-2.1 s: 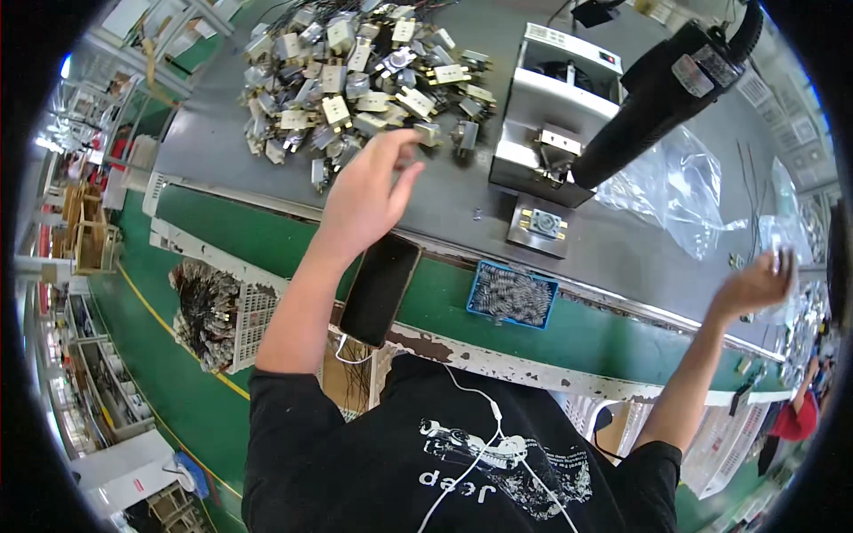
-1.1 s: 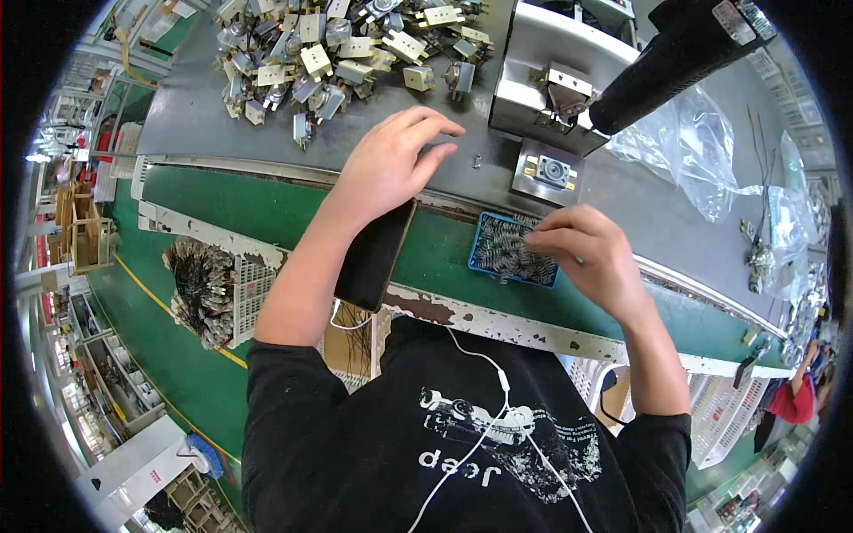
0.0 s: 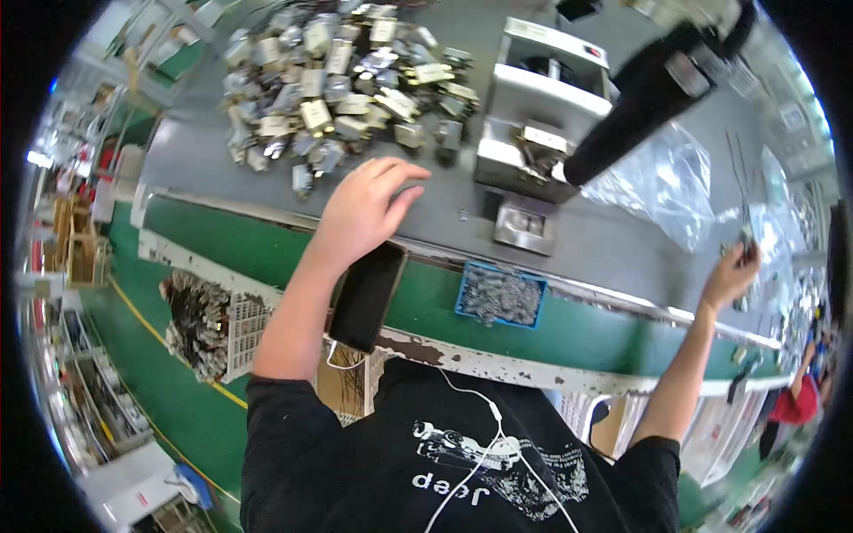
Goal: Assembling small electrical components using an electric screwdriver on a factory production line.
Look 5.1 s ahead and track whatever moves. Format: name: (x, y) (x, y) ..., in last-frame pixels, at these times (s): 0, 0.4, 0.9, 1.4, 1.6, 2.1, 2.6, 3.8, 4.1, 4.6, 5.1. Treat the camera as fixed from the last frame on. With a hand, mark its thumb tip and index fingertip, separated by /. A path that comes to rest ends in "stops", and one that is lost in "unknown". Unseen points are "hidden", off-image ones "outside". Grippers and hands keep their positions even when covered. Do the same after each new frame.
black electric screwdriver: (648, 107) (648, 107) (648, 107) (648, 107) (648, 107) (648, 107) (648, 107) (653, 160) (674, 171) (665, 171) (653, 181)
metal valve component with black wire: (377, 61) (336, 60) (446, 176) (541, 291) (586, 287) (584, 275) (528, 219) (534, 228) stops
left hand: (414, 193)/(419, 175) (389, 80)/(384, 59) (453, 194)/(442, 151) (428, 147)/(456, 112) (328, 116)/(335, 89) (492, 243)/(503, 227) (484, 224)/(482, 215) (523, 237)/(536, 220) stops
right hand: (736, 242)/(750, 242) (722, 213)/(751, 209) (494, 225)/(485, 178) (547, 267)/(522, 246) (578, 254)/(558, 251) (574, 234)/(546, 240) (537, 237)/(535, 213) (715, 179)/(660, 74) (772, 187)/(737, 85) (765, 215)/(705, 98) (617, 148)/(677, 100)

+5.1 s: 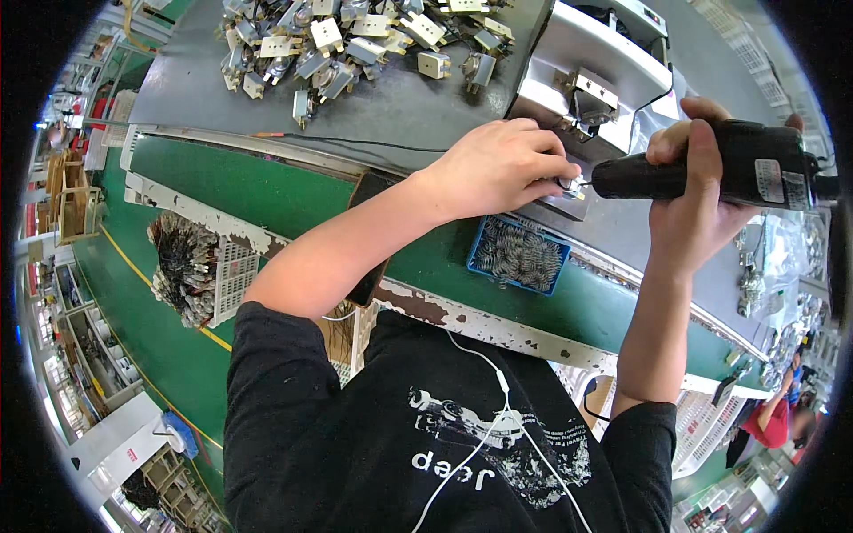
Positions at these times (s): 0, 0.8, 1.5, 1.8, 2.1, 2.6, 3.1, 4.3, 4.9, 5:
black electric screwdriver: (713, 168) (707, 152) (756, 215) (757, 214) (724, 154) (682, 126) (672, 119) (730, 107) stops
metal valve component with black wire: (569, 187) (568, 187) (586, 190) (586, 190) (564, 178) (564, 182) (567, 184) (532, 180) (533, 175) (527, 177)
left hand: (554, 195)/(569, 177) (551, 194)/(570, 180) (581, 170)/(577, 156) (612, 39)/(606, 18) (551, 192)/(561, 168) (553, 194)/(548, 168) (551, 195)/(553, 166) (513, 195)/(524, 167) (513, 190)/(533, 159) (505, 192)/(527, 162)
right hand: (690, 123)/(750, 96) (653, 139)/(661, 123) (791, 196)/(769, 115) unknown

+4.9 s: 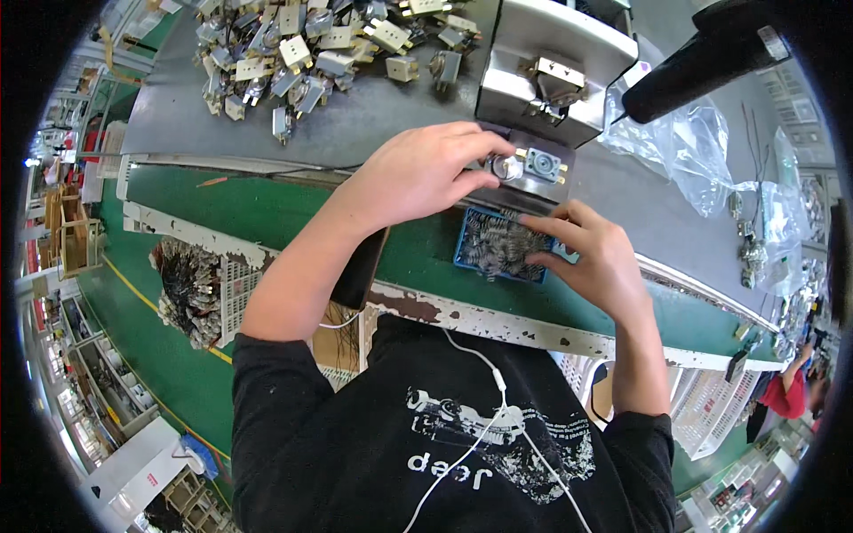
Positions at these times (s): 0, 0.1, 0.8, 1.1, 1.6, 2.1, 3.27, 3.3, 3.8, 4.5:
black electric screwdriver: (701, 64) (701, 64) (701, 64) (701, 64) (701, 64) (701, 64) (700, 114) (699, 115) (674, 114) (660, 115)
metal valve component with black wire: (507, 165) (500, 168) (517, 170) (521, 170) (510, 170) (512, 171) (544, 169) stops
left hand: (489, 183)/(507, 150) (483, 186)/(501, 153) (498, 186)/(515, 155) (501, 187)/(517, 156) (495, 188)/(507, 158) (501, 185)/(514, 155) (531, 180)/(538, 155) (530, 180)/(538, 155) (536, 181)/(530, 159) (536, 179)/(527, 162)
right hand: (551, 252)/(541, 228) (604, 226)/(589, 202) (692, 185)/(697, 175) (577, 171)/(571, 154) (556, 169)/(550, 155) (673, 149)/(716, 137) (713, 85)/(696, 12) (701, 74)/(707, 14) (652, 65)/(707, 22) (635, 71)/(720, 32)

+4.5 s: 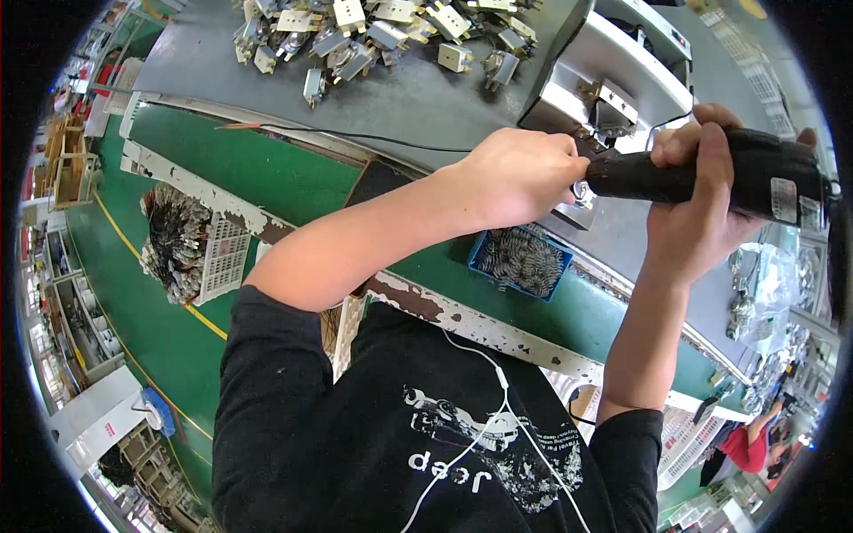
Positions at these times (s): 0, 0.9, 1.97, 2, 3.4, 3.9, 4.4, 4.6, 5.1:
black electric screwdriver: (709, 173) (708, 178) (701, 155) (700, 154) (751, 142) (735, 125) (750, 129) (742, 124) (730, 97)
left hand: (567, 198)/(560, 179) (571, 199)/(564, 179) (566, 200)/(564, 175) (567, 201)/(563, 175) (561, 197)/(575, 182) stops
right hand: (702, 130)/(779, 117) (713, 141)/(780, 122) (674, 110)/(736, 83) (669, 110)/(740, 77) (748, 88)/(781, 78) unknown

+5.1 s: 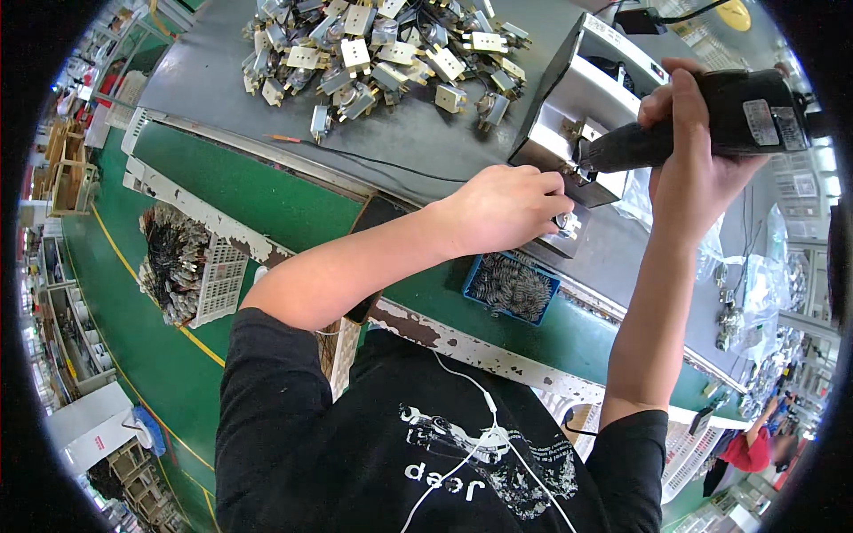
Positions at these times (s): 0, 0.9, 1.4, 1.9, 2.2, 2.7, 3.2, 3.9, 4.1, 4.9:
black electric screwdriver: (696, 125) (693, 213) (691, 208) (688, 216) (685, 208) (710, 234) (696, 219) (734, 208) (718, 142) (718, 142)
metal valve component with black wire: (565, 224) (564, 221) (564, 221) (564, 221) (564, 221) (563, 234) (202, 188) hidden hidden hidden
metal valve component with black wire: (492, 111) (492, 111) (492, 111) (492, 111) (492, 111) (492, 111) (492, 111) (492, 111) (489, 103) (725, 323)
left hand: (548, 228)/(561, 210) (552, 231)/(561, 206) (552, 231)/(560, 207) (552, 230)/(564, 207) (553, 232)/(563, 208) (543, 243)/(559, 227) (212, 207)/(202, 192) (466, 117)/(469, 78) (486, 130)/(487, 89) (558, 226)/(593, 218)
right hand: (679, 76)/(686, 68) (679, 167)/(761, 151) (670, 162)/(753, 145) (666, 171)/(752, 152) (658, 169)/(713, 140) (717, 183)/(726, 140) (725, 137)/(758, 157) (734, 187)/(771, 179) (755, 226)/(805, 246) (723, 311)/(711, 270)

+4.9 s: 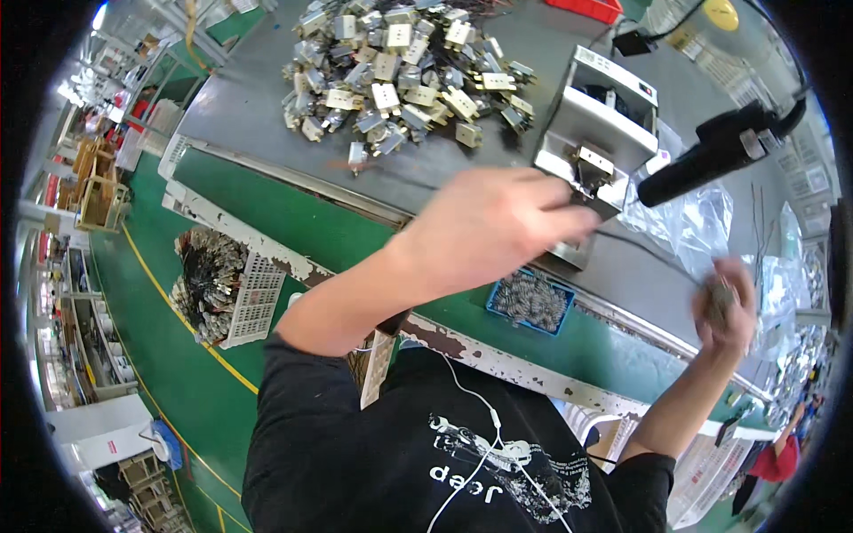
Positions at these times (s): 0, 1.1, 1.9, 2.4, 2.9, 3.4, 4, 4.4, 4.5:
black electric screwdriver: (712, 155) (712, 155) (712, 155) (712, 155) (685, 190) (676, 198) (661, 185) stops
metal valve component with black wire: (720, 301) (570, 229) (562, 231) (567, 238) stops
left hand: (555, 233)/(582, 222) (490, 222)/(491, 211) (517, 233)/(512, 227) (553, 245)/(564, 231) (549, 243)/(562, 229) (554, 245)/(565, 229) stops
right hand: (723, 296)/(708, 261) (569, 252)/(572, 217) (570, 248)/(571, 223) (716, 153)/(761, 146) (807, 213)/(720, 113) (661, 164)/(714, 119) (626, 163)/(691, 113) (626, 173)/(680, 134) (627, 179)/(634, 165)

